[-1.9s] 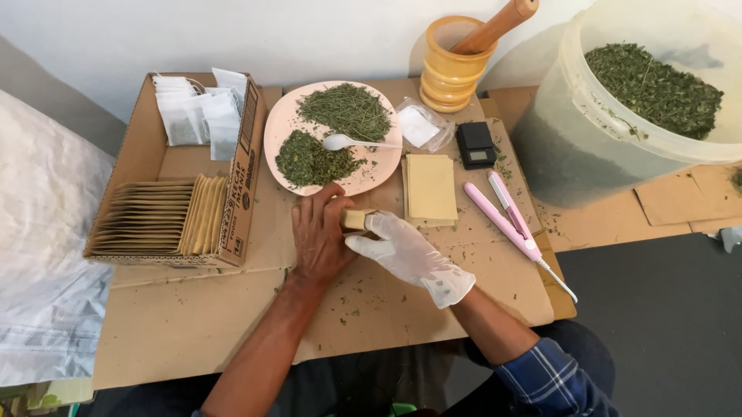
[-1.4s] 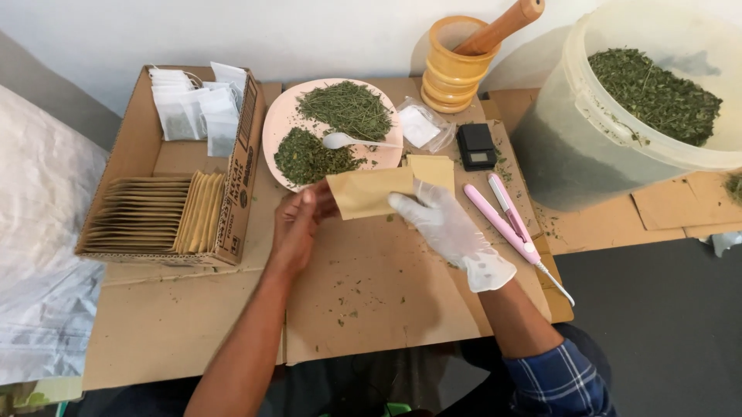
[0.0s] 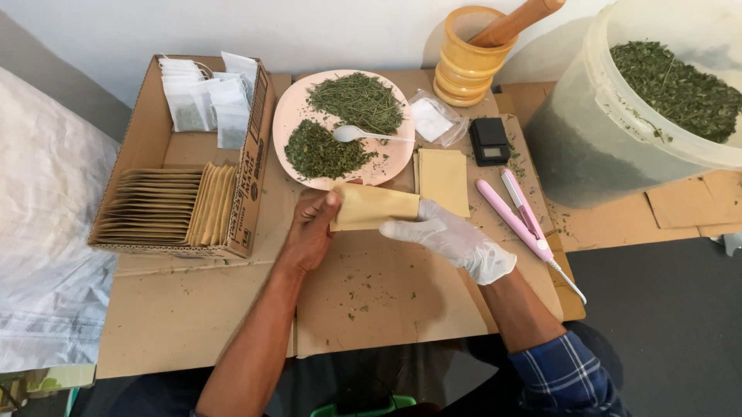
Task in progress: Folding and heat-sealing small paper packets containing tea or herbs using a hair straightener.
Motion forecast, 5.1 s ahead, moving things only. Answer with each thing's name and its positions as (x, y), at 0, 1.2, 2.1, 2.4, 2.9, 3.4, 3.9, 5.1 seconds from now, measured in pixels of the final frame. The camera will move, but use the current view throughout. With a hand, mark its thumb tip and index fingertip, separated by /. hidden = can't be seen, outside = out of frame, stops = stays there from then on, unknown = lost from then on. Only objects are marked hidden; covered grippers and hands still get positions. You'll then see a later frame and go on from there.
brown paper packet: (374, 207) (373, 210) (364, 202) (368, 199) (359, 187) (380, 238) (373, 242) (383, 258)
left hand: (326, 197)/(344, 199) (365, 194)/(360, 209) (357, 187)/(358, 208) (357, 206)/(359, 211) (353, 193)/(346, 185) (356, 216)/(365, 198) (359, 203)/(363, 196) (366, 220)/(374, 217)
right hand: (367, 228)/(356, 203) (367, 224)/(359, 206) (375, 212)/(370, 201) (385, 204)/(386, 196) (386, 198)/(400, 170) (395, 221)/(397, 211) (377, 215)/(377, 202) (406, 228)/(393, 217)

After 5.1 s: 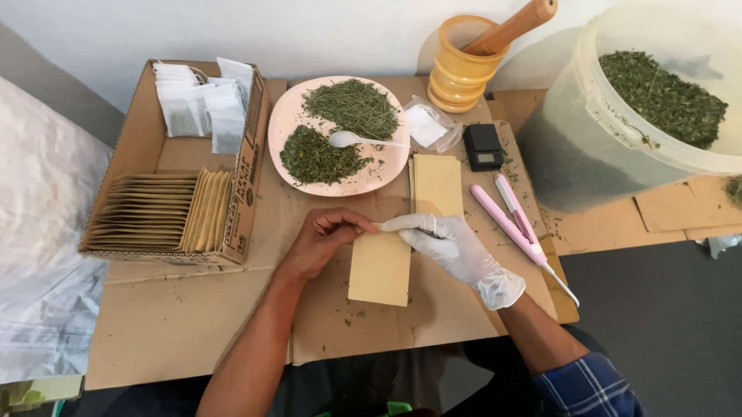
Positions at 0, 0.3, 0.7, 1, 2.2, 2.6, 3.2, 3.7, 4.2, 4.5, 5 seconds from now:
brown paper packet: (380, 265) (379, 266) (379, 268) (379, 262) (383, 254) (380, 255) (385, 260) (378, 258) (383, 247) (382, 243) (377, 222)
left hand: (363, 227)/(371, 224) (363, 230)/(372, 230) (364, 232)/(373, 234) (362, 234)/(376, 238) (372, 228)/(382, 220) (374, 229)/(380, 225) (378, 230)/(385, 229) (371, 226)/(377, 224) (384, 254)/(386, 212) (383, 242)/(383, 230) (378, 243)/(377, 216)
right hand: (403, 234)/(390, 224) (400, 238)/(389, 227) (401, 240)/(389, 229) (422, 201)/(403, 213) (396, 240)/(398, 224) (393, 235)/(395, 230) (392, 233)/(393, 229) (394, 229)/(393, 225) (399, 221)/(400, 214) (391, 225)/(397, 208) (473, 174)/(484, 159)

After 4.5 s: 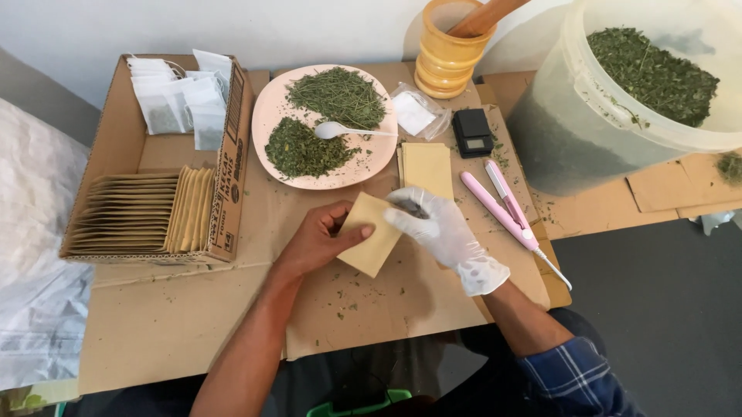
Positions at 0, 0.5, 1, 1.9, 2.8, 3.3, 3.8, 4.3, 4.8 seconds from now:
brown paper packet: (373, 233) (368, 212) (360, 202) (371, 218) (373, 220) (372, 220) (373, 217) (376, 219) (373, 225)
pink hair straightener: (504, 211) (506, 213) (507, 214) (425, 205) (419, 216) (419, 222) (416, 220) (414, 220) (407, 222)
left hand: (375, 232)/(374, 220) (370, 234)/(369, 206) (364, 221)/(360, 207) (375, 240)/(382, 217) (375, 239)/(380, 222) (376, 241)/(377, 219) (370, 230)/(361, 184) (365, 222)/(359, 186) (364, 220)/(361, 193)
right hand: (382, 215)/(388, 197) (464, 159)/(474, 144) (489, 227)/(512, 200) (400, 220)/(412, 174) (410, 216)/(405, 203) (413, 221)/(402, 220) (411, 215)/(403, 228) (410, 216)/(398, 220) (397, 218)/(387, 215)

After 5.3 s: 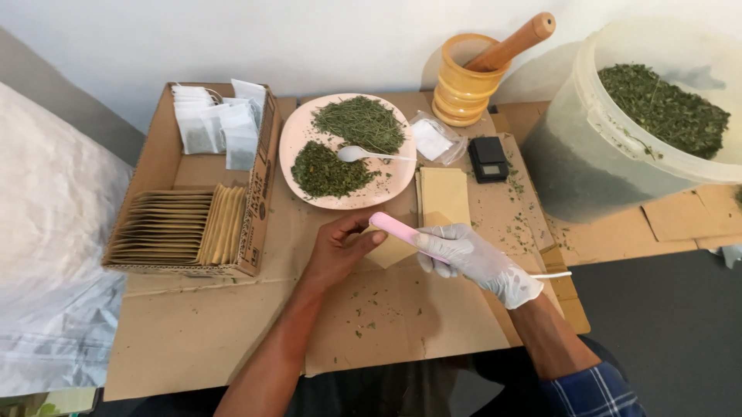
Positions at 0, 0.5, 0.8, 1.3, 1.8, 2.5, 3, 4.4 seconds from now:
left hand: (386, 237)/(384, 214) (384, 232)/(384, 213) (383, 236)/(384, 217) (381, 231)/(384, 211) (379, 233)/(377, 216) (377, 235)/(372, 231) (379, 231)/(371, 241) (366, 227)/(376, 220)
right hand: (414, 239)/(403, 241) (414, 236)/(404, 246) (412, 238)/(404, 252) (410, 234)/(408, 255) (411, 236)/(404, 252) (407, 237)/(400, 234) (407, 237)/(399, 246) (404, 248)/(403, 217)

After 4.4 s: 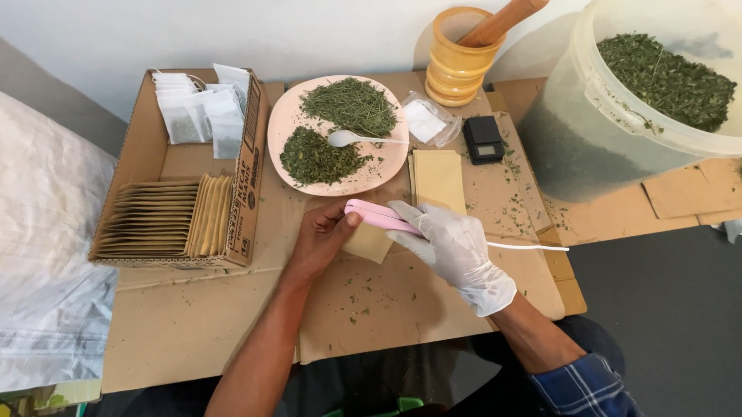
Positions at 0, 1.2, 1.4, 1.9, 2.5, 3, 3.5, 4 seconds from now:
brown paper packet: (370, 240) (370, 242) (372, 240) (380, 236) (381, 237) (382, 237) (387, 236) (387, 221)
pink hair straightener: (402, 224) (403, 225) (404, 220) (409, 214) (409, 215) (409, 214) (412, 215) (420, 208)
left hand: (356, 214)/(367, 206) (366, 216)/(373, 201) (368, 214)/(375, 199) (371, 219)/(367, 194) (373, 221)/(371, 200) (372, 220)/(371, 199) (375, 221)/(373, 195) (361, 211)/(369, 201)
right hand: (395, 234)/(394, 203) (395, 234)/(394, 207) (397, 231)/(397, 209) (403, 226)/(400, 205) (402, 226)/(399, 209) (404, 226)/(399, 205) (401, 226)/(401, 209) (409, 221)/(406, 195)

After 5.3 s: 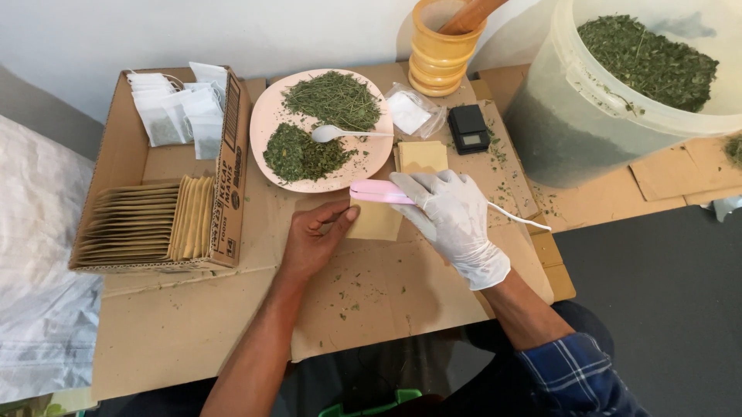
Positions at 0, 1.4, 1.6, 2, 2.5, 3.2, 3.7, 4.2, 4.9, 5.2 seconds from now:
brown paper packet: (376, 219) (373, 216) (373, 215) (371, 215) (372, 217) (368, 216) (365, 215) (342, 184) (329, 176) (332, 171)
pink hair straightener: (407, 195) (410, 203) (409, 202) (400, 204) (398, 206) (401, 194) (400, 195) (497, 181) (492, 205) (498, 235)
left hand: (354, 212)/(362, 203) (351, 206)/(359, 196) (349, 208)/(356, 199) (349, 208)/(357, 201) (345, 208)/(356, 199) (351, 209)/(360, 203) (349, 203)/(358, 199) (313, 185)/(320, 182) (302, 184)/(307, 175) (305, 186)/(311, 178)
right hand: (396, 207)/(391, 179) (386, 210)/(393, 185) (384, 209)/(390, 184) (388, 208)/(390, 190) (395, 206)/(392, 198) (394, 204)/(397, 180) (395, 207)/(398, 173) (482, 192)/(501, 161) (474, 210)/(500, 181) (401, 181)/(401, 160)

